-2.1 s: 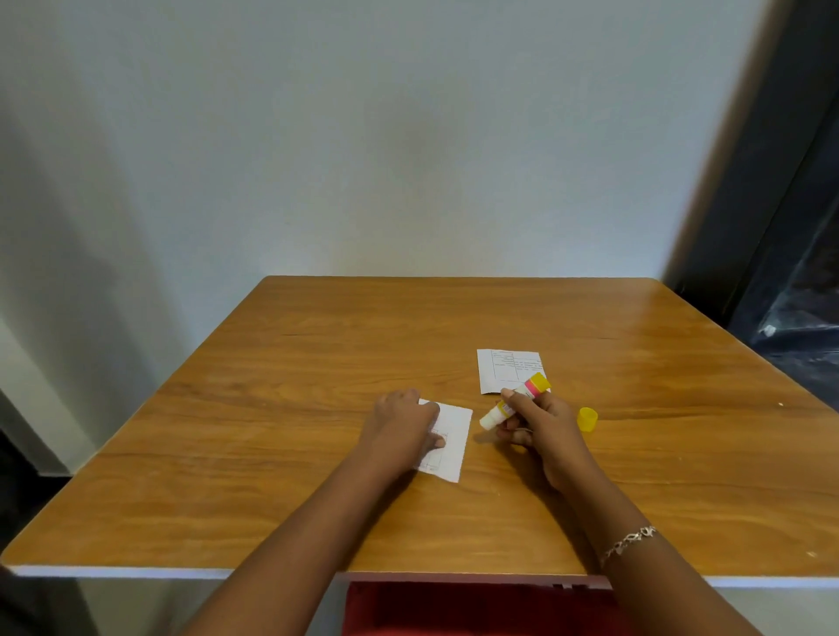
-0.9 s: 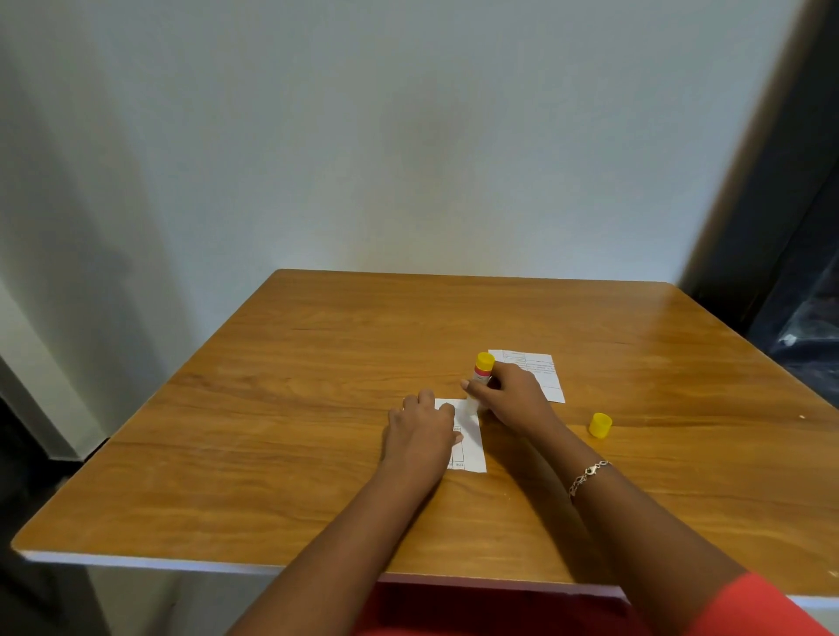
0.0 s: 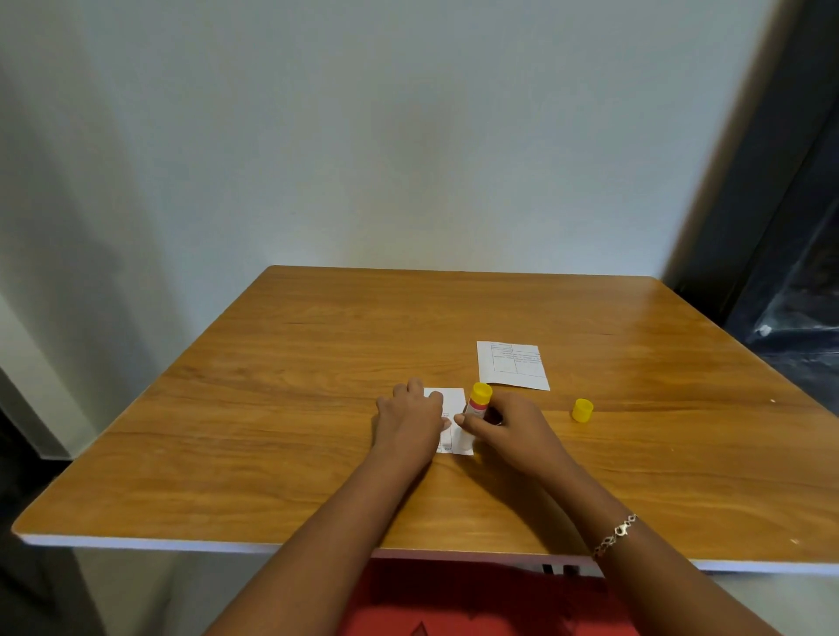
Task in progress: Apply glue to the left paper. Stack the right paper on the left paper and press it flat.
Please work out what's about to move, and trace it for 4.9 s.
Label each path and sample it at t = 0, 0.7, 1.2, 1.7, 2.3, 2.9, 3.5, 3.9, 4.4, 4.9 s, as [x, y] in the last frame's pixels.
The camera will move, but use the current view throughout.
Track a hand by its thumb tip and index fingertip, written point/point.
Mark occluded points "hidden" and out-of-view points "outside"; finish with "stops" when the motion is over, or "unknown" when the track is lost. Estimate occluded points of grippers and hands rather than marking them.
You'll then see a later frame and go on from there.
white and yellow glue stick: [477, 407] [577, 411] [632, 391] stops
white printed paper square: [511, 365] [511, 365] [511, 365] [511, 365] [506, 360] [498, 344] [465, 372] [491, 384] [501, 409] [504, 406]
left hand: [446, 412]/[430, 395] [457, 408]/[447, 396] [462, 405]/[451, 393] [460, 405]/[453, 390] [432, 387]/[427, 378] [420, 382]/[424, 381] [404, 345]/[430, 369] [408, 370]/[409, 382] [458, 385]/[458, 362] [447, 387]/[434, 375]
right hand: [455, 414]/[466, 422] [568, 428]/[569, 392] [619, 398]/[628, 374] [643, 403]/[666, 371] [501, 376]/[496, 366] [520, 345]/[520, 350] [507, 335]/[499, 347] [525, 359]/[518, 356] [526, 386]/[518, 383] [528, 387]/[523, 385]

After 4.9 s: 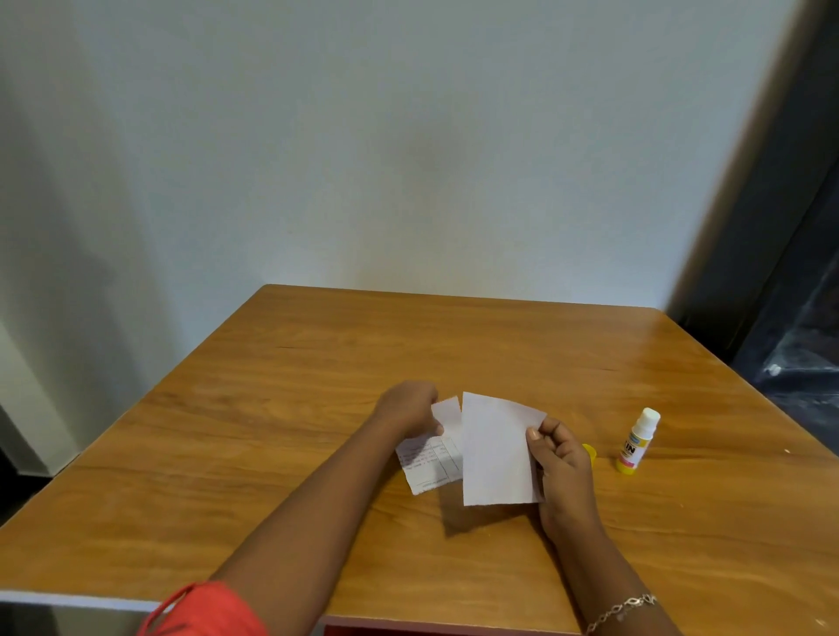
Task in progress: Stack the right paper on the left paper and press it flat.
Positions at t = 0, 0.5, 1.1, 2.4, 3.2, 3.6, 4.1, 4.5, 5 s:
white printed paper square: [435, 450] [436, 395] [444, 389] hidden hidden hidden hidden hidden hidden
white printed paper square: [501, 450] [470, 445] [450, 438] [450, 438] [447, 423] [450, 422] [463, 432] [462, 434] [453, 427]
left hand: [441, 424]/[428, 410] [417, 413]/[428, 399] [409, 395]/[427, 397] [416, 400]/[431, 404] [408, 393]/[421, 393] [405, 386]/[416, 385] [421, 387]/[433, 383] [416, 380]/[420, 380] [418, 378]/[422, 380]
right hand: [527, 429]/[521, 428] [507, 421]/[504, 419] [488, 415]/[490, 401] [486, 417]/[487, 408] [495, 415]/[488, 391] [497, 421]/[483, 397] [503, 391]/[500, 389] [504, 392]/[507, 398] [500, 389]/[501, 370]

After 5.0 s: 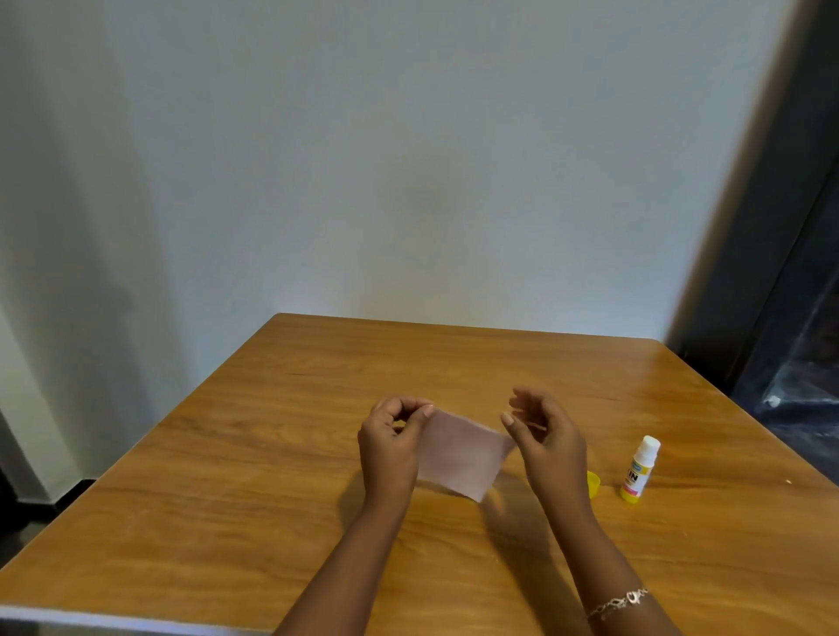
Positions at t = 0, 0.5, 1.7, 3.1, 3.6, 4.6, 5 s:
white printed paper square: [461, 452] [454, 452] [441, 447] [449, 453] [447, 451] [458, 462] [439, 444]
left hand: [428, 404]/[433, 406] [440, 401]/[442, 403] [398, 380]/[401, 386] [448, 391]/[453, 400] [413, 386]/[420, 394] [459, 397]/[461, 406] [424, 380]/[429, 387]
right hand: [506, 416]/[507, 398] [440, 407]/[442, 407] [488, 406]/[484, 415] [472, 434]/[478, 442] [492, 439]/[497, 448] [467, 434]/[477, 444] [481, 455]/[485, 462]

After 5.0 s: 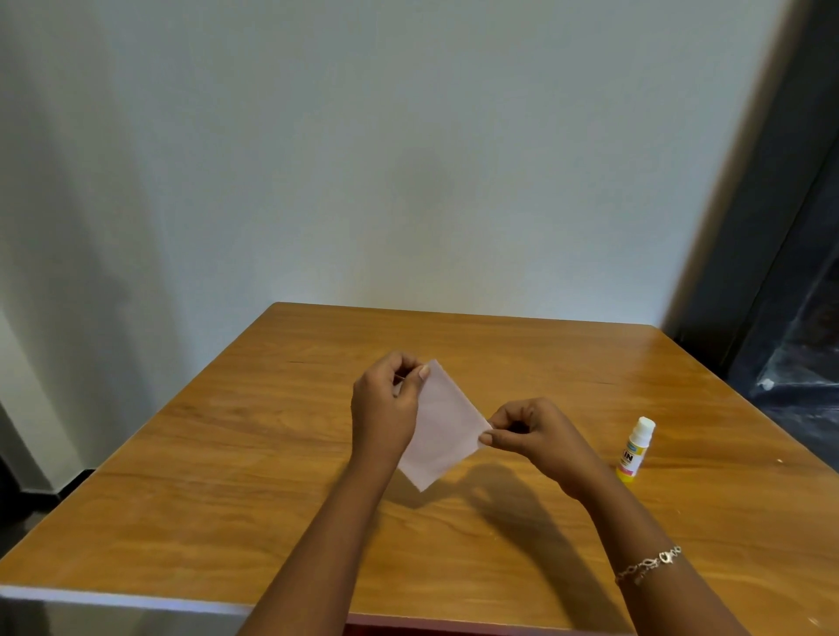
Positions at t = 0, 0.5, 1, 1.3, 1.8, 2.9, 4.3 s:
white printed paper square: [438, 426] [451, 445] [453, 456] [445, 450] [441, 443] [420, 447] [429, 446]
left hand: [422, 364]/[427, 370] [439, 387]/[442, 367] [465, 388]/[464, 397] [444, 379]/[444, 387] [428, 386]/[429, 383] [373, 461]/[407, 464] [428, 445]/[395, 413]
right hand: [479, 436]/[484, 443] [479, 424]/[486, 432] [461, 415]/[474, 430] [471, 432]/[473, 443] [480, 428]/[478, 437] [474, 473]/[434, 465] [442, 463]/[466, 423]

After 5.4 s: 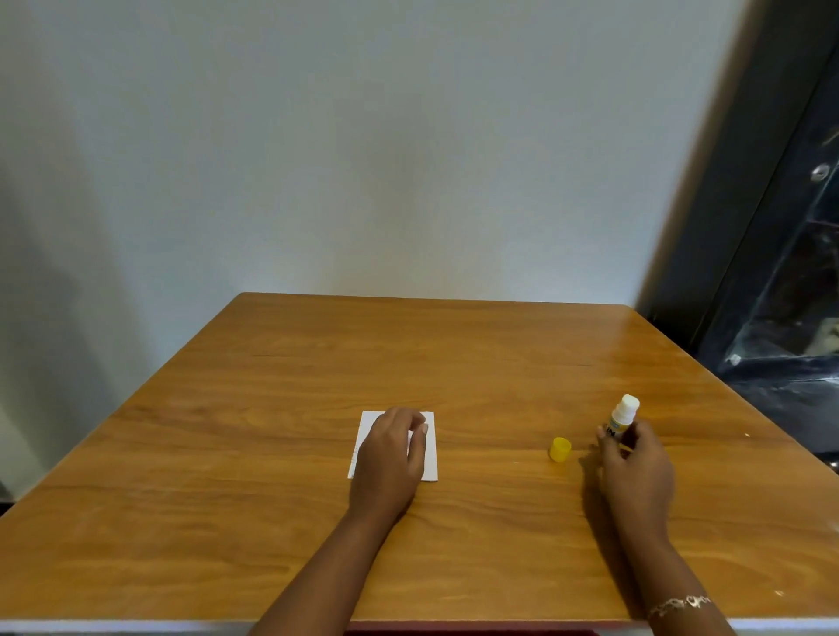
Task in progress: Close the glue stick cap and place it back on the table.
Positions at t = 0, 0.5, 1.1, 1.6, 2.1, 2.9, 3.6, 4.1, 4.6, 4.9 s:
white and yellow glue stick: [617, 426] [419, 409] [399, 420] stops
left hand: [417, 424]/[425, 427] [402, 402]/[417, 394] [419, 421]/[420, 413] [410, 420]/[417, 412] [415, 424]/[419, 411] [402, 413]/[415, 410] stops
right hand: [602, 428]/[609, 430] [402, 427]/[404, 419] [399, 455]/[389, 436] [393, 462]/[394, 432] [394, 465]/[396, 433] [397, 447]/[390, 419] [396, 460]/[396, 425] [394, 461]/[395, 425] [398, 450]/[397, 426] [392, 453]/[394, 421]

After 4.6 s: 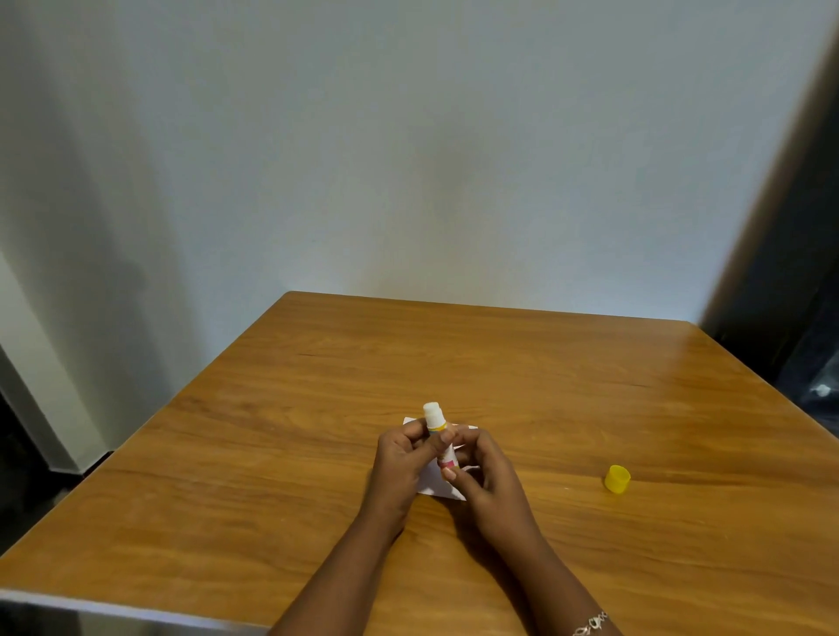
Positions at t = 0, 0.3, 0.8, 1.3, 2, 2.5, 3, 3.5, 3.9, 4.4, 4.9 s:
white and yellow glue stick: [442, 439] [441, 439] [438, 438] [436, 439] [441, 441] [441, 441] [441, 440] [445, 442] [441, 441] [434, 442] [425, 429]
yellow glue cap: [617, 479] [617, 479] [617, 479] [617, 479] [617, 479] [617, 479] [617, 479] [617, 479] [618, 477] [618, 475] [498, 421]
right hand: [440, 465]/[441, 439] [434, 468]/[438, 433] [435, 467]/[435, 432] [439, 462]/[433, 433] [435, 476]/[437, 437] [436, 477]/[439, 440] [442, 472]/[440, 439] [438, 477]/[446, 446] [560, 485]/[556, 458] [604, 480]/[614, 450] [490, 432]/[483, 407]

